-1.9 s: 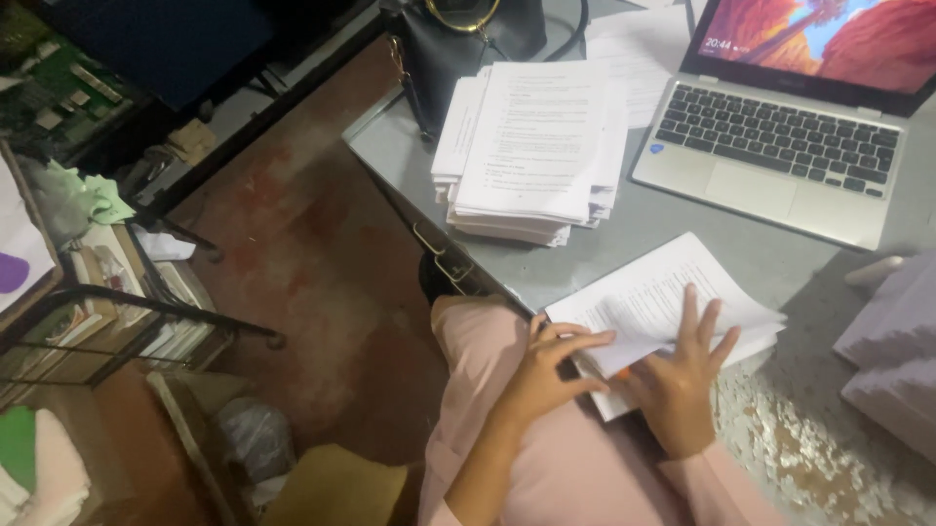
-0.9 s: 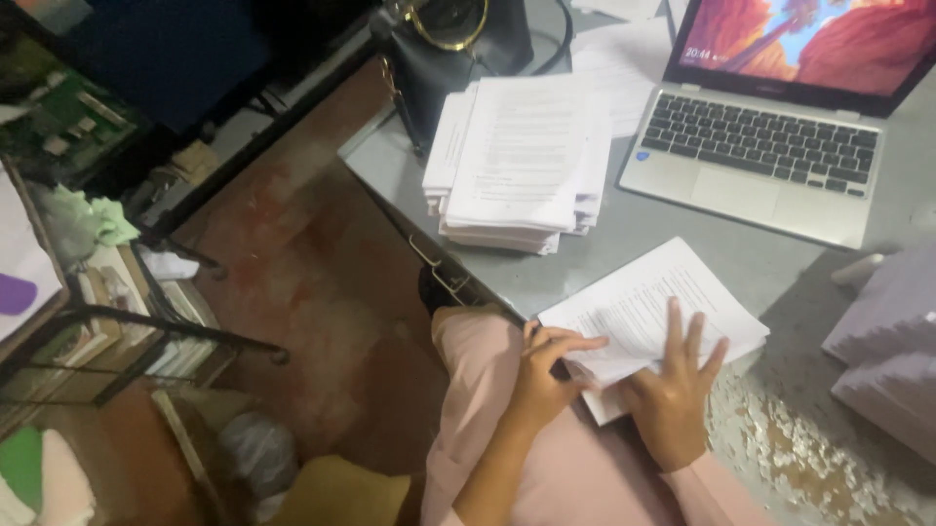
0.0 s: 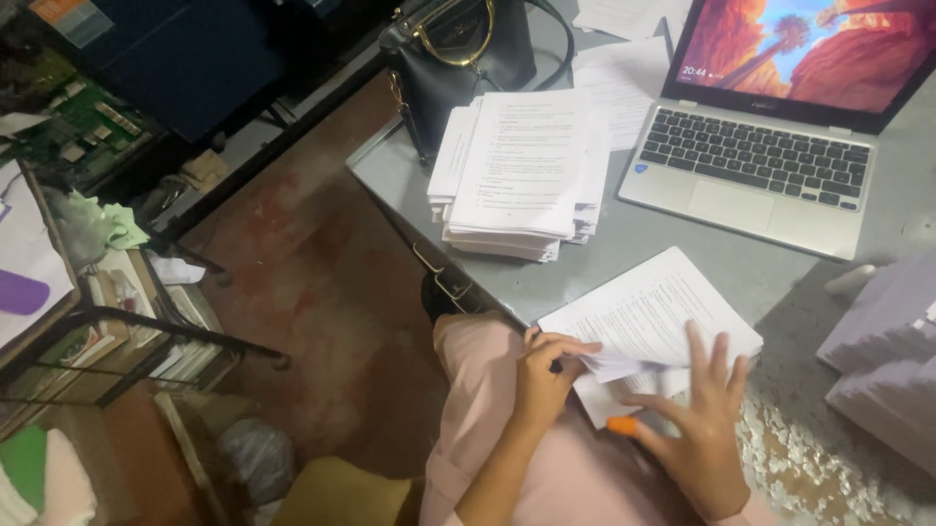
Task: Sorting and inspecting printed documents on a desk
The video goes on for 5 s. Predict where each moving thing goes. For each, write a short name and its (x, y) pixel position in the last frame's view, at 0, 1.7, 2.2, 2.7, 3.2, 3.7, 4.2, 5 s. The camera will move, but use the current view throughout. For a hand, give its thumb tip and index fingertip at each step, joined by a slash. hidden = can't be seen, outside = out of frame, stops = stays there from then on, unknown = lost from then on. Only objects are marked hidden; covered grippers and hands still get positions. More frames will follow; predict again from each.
bundle of printed white sheets: (646, 313) (724, 464) (816, 488) (722, 328) (519, 129) (523, 144) stops
bundle of printed white sheets: hidden (644, 442) (644, 442) (644, 442) (644, 442) (577, 356) (653, 370) (667, 357)
left hand: (589, 359)/(594, 351) (666, 447)/(592, 364) (738, 475)/(736, 459) (576, 379)/(575, 349) (456, 344)/(473, 328) (576, 379)/(571, 397) (589, 394)/(580, 408) (619, 394)/(610, 354)

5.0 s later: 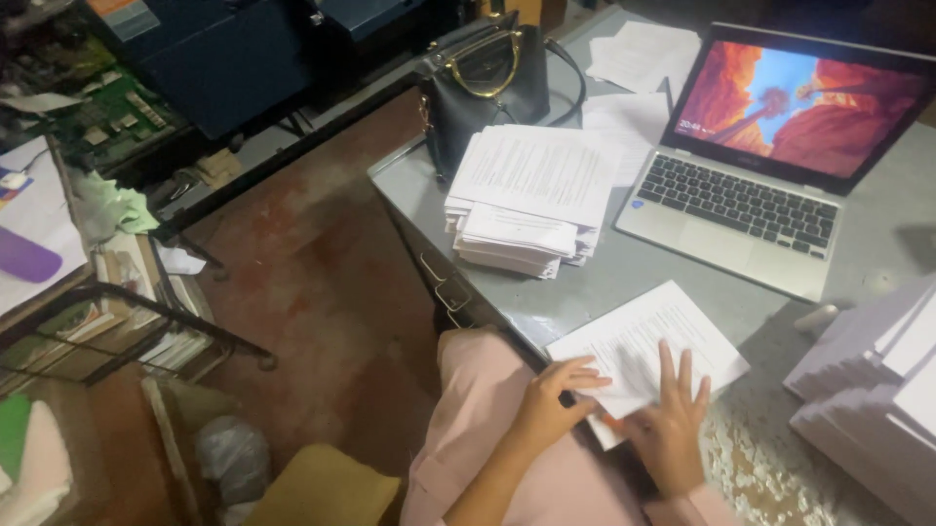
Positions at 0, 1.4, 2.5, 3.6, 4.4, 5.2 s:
bundle of printed white sheets: (646, 354) (637, 346) (649, 337) (657, 337) (652, 337) (656, 331)
left hand: (601, 402)/(595, 365) (582, 387)/(593, 364) (598, 396)/(599, 363) (606, 399)/(597, 368) (577, 383)/(590, 376) (595, 408)/(604, 365)
right hand: (606, 422)/(621, 423) (611, 428)/(622, 411) (615, 399)/(627, 390) (613, 397)/(620, 392) (638, 419)/(632, 397) (611, 399)/(631, 388)

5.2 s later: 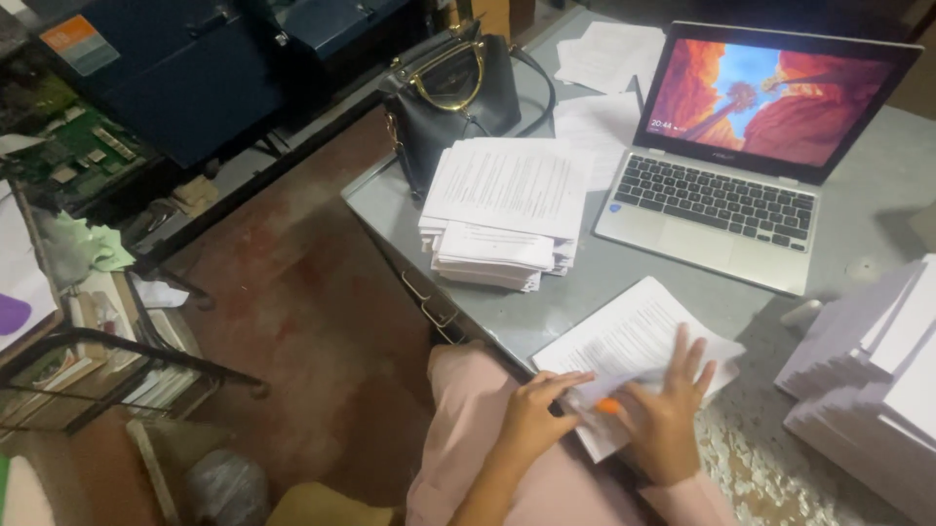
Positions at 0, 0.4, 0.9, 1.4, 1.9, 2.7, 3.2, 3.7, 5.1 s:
left hand: (585, 421)/(592, 376) (572, 382)/(563, 402) (590, 426)/(596, 384) (585, 403)/(597, 381) (582, 418)/(591, 376) (576, 412)/(597, 385) (589, 412)/(595, 382) (589, 419)/(592, 377) (586, 395)/(589, 381)
right hand: (601, 410)/(621, 397) (602, 417)/(612, 395) (600, 411)/(620, 409) (615, 418)/(622, 411) (601, 419)/(618, 399) (619, 420)/(623, 412) (617, 417)/(622, 405) (611, 410)/(608, 396) (700, 423)/(667, 419)

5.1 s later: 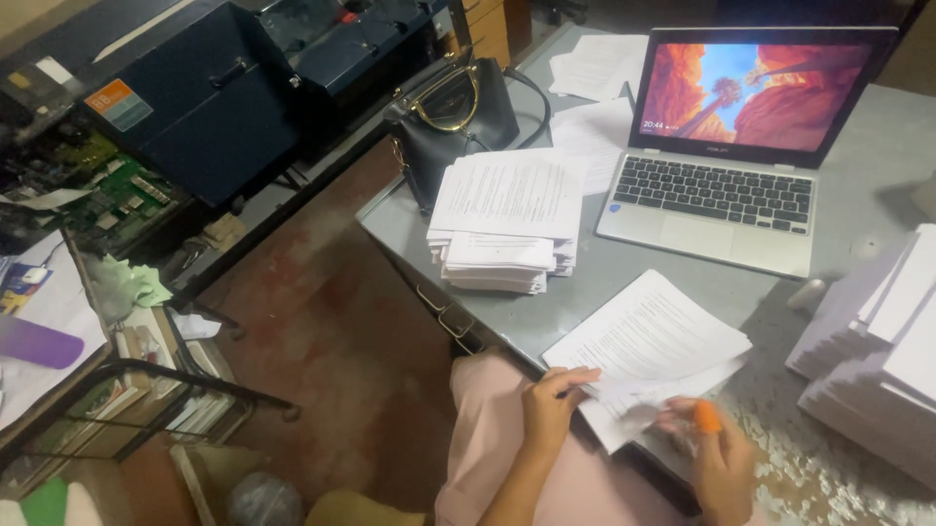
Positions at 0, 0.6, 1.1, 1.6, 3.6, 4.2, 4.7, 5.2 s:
bundle of printed white sheets: (646, 348) (634, 353) (618, 476) (774, 451) (589, 480) (482, 316) (501, 191) (498, 201)
left hand: (593, 390)/(595, 376) (599, 453)/(589, 397) (567, 469)/(552, 470) (708, 455)/(700, 428) (516, 473)/(528, 466) (359, 480)/(347, 452) (345, 501)/(352, 480) (393, 483)/(406, 464)
right hand: (702, 407)/(672, 406) (639, 394)/(638, 369) (699, 470)/(707, 482) (900, 497)/(872, 458) unknown

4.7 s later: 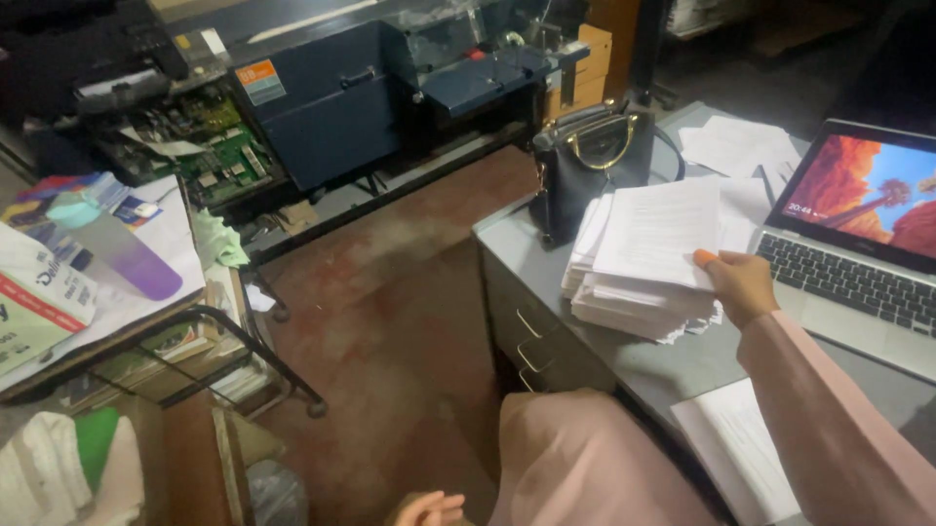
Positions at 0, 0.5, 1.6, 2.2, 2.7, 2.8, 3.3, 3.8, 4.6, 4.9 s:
stack of printed white sheets: (734, 450) (734, 450) (751, 434) (750, 426) (769, 430) (771, 424) (781, 444) (799, 433) (793, 418) (792, 420)
left hand: (437, 513)/(443, 491) (498, 506)/(507, 489) (752, 479)/(710, 508) (735, 479)/outside (760, 488)/outside (760, 485)/(764, 515) (767, 499)/outside (772, 467)/(792, 452) (765, 479)/(760, 420) (761, 452)/(765, 435)
right hand: (695, 255)/(693, 267) (790, 292)/(780, 294) (870, 441)/(883, 417) (885, 437)/(899, 412) (886, 441)/(897, 423) (885, 449)/(893, 426) (847, 499)/(826, 469) (837, 499)/(828, 470) (790, 465)/(805, 458) (777, 499)/(797, 476)

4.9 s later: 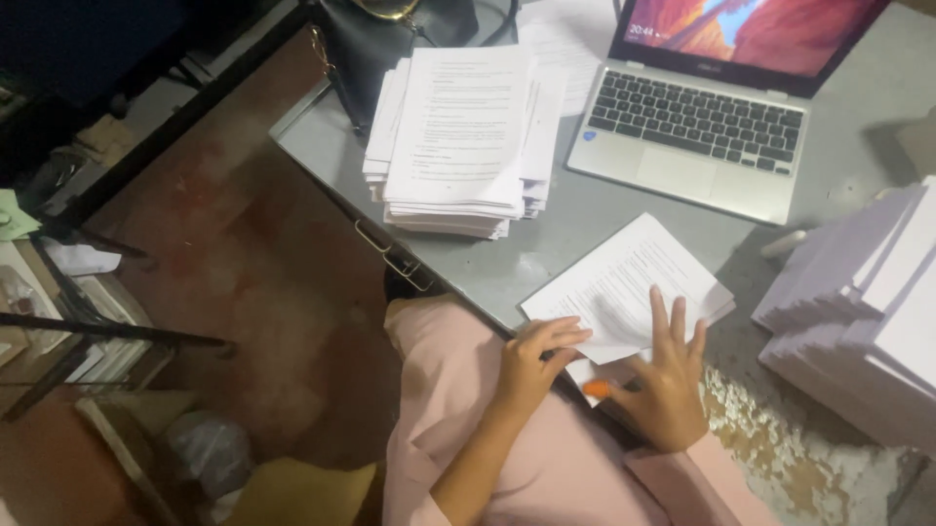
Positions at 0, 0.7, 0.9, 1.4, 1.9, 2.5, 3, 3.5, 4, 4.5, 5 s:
stack of printed white sheets: (626, 288) (639, 293) (638, 294) (637, 298) (631, 297) (635, 295) (633, 297) (643, 298) (646, 297) stops
left hand: (578, 347)/(582, 328) (572, 340)/(560, 347) (580, 354)/(593, 344) (583, 362)/(591, 344) (589, 376)/(590, 343) (572, 358)/(588, 338) (591, 376)/(590, 339) (579, 347)/(584, 339) (579, 349)/(586, 338) (592, 365)/(595, 343) (600, 382)/(596, 338)
right hand: (591, 389)/(611, 360) (608, 403)/(611, 378) (604, 401)/(605, 373) (604, 388)/(604, 367) (602, 366)/(609, 362) (600, 389)/(618, 367) (603, 367)/(622, 369) (617, 374)/(621, 361) (612, 394)/(624, 378) (606, 379)/(620, 373) (603, 362)/(622, 364)

